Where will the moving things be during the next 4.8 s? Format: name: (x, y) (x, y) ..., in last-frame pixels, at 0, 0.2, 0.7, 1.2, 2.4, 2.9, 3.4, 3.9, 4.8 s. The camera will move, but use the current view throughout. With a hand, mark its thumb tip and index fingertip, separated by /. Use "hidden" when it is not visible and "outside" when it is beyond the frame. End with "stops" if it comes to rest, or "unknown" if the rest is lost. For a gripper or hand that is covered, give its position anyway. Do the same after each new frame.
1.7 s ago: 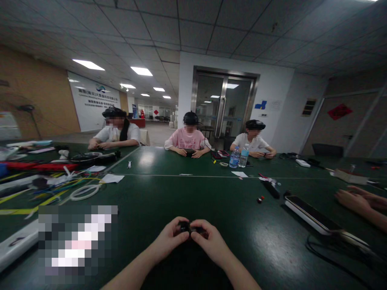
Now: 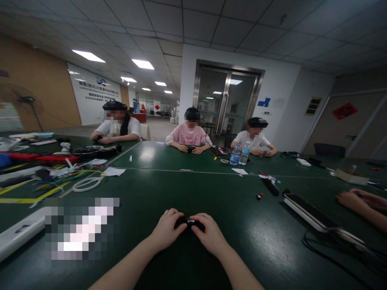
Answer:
small battery: (191, 221) (192, 221) (192, 221) hidden (204, 209) (223, 203) (221, 202) (195, 216) hidden
right hand: (194, 226)/(189, 218) (193, 225)/(190, 217) (192, 225)/(190, 219) (194, 224)/(191, 219) (204, 213)/(202, 207) (221, 204)/(223, 199) (220, 204)/(222, 198) (196, 220)/(194, 211) (193, 227)/(189, 220)

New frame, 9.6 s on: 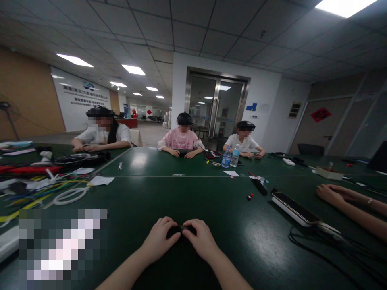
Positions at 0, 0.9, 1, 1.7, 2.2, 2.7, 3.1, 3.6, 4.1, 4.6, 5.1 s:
small battery: hidden (184, 228) (184, 228) (194, 216) (216, 204) (225, 199) (212, 207) hidden hidden hidden hidden
right hand: (185, 231)/(183, 227) (186, 231)/(183, 228) (186, 231)/(183, 228) (194, 220)/(192, 214) (215, 205)/(216, 202) (222, 202)/(225, 196) (211, 209)/(211, 204) (187, 227)/(184, 221) (187, 227)/(185, 221) (185, 230)/(183, 224) (183, 231)/(181, 225)

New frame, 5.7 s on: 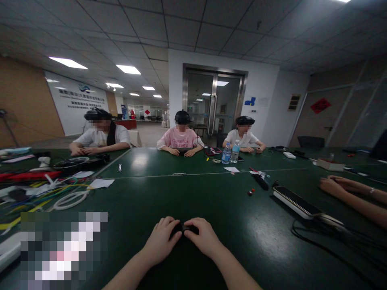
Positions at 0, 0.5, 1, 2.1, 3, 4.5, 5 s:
small battery: hidden hidden hidden hidden hidden (215, 200) (187, 222)
right hand: (186, 232)/(183, 226) (187, 230)/(184, 221) (185, 230)/(182, 222) (184, 231)/(183, 223) (186, 228)/(184, 224) (215, 201)/(216, 197) (188, 226)/(186, 221)

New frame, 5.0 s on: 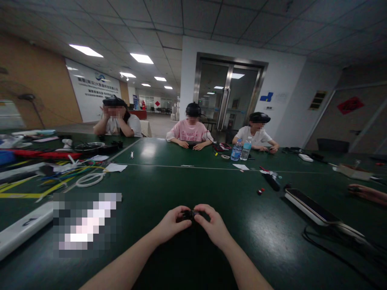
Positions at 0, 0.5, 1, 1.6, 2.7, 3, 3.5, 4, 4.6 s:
small battery: (195, 212) (196, 212) (198, 212) (195, 214) hidden hidden (208, 202) (221, 197) (224, 196)
right hand: (195, 216)/(193, 211) (193, 222)/(190, 214) (198, 215)/(193, 209) (195, 217)/(190, 212) (194, 218)/(192, 214) (194, 215)/(193, 212) (206, 205)/(206, 201) (220, 198)/(218, 196) (226, 197)/(224, 193)

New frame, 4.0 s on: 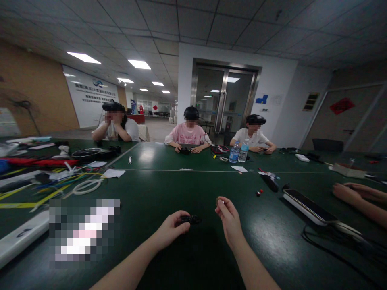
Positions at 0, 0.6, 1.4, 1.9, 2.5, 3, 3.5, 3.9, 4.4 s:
small battery: (220, 200) (223, 199) (198, 213) (195, 216) (192, 219) (192, 222) (194, 219) hidden hidden
right hand: (219, 201)/(217, 199) (225, 200)/(223, 196) (199, 215)/(197, 209) (194, 221)/(191, 217) (193, 224)/(189, 216) (196, 227)/(190, 218) (198, 219)/(192, 215) (193, 223)/(190, 218) (193, 223)/(191, 219)

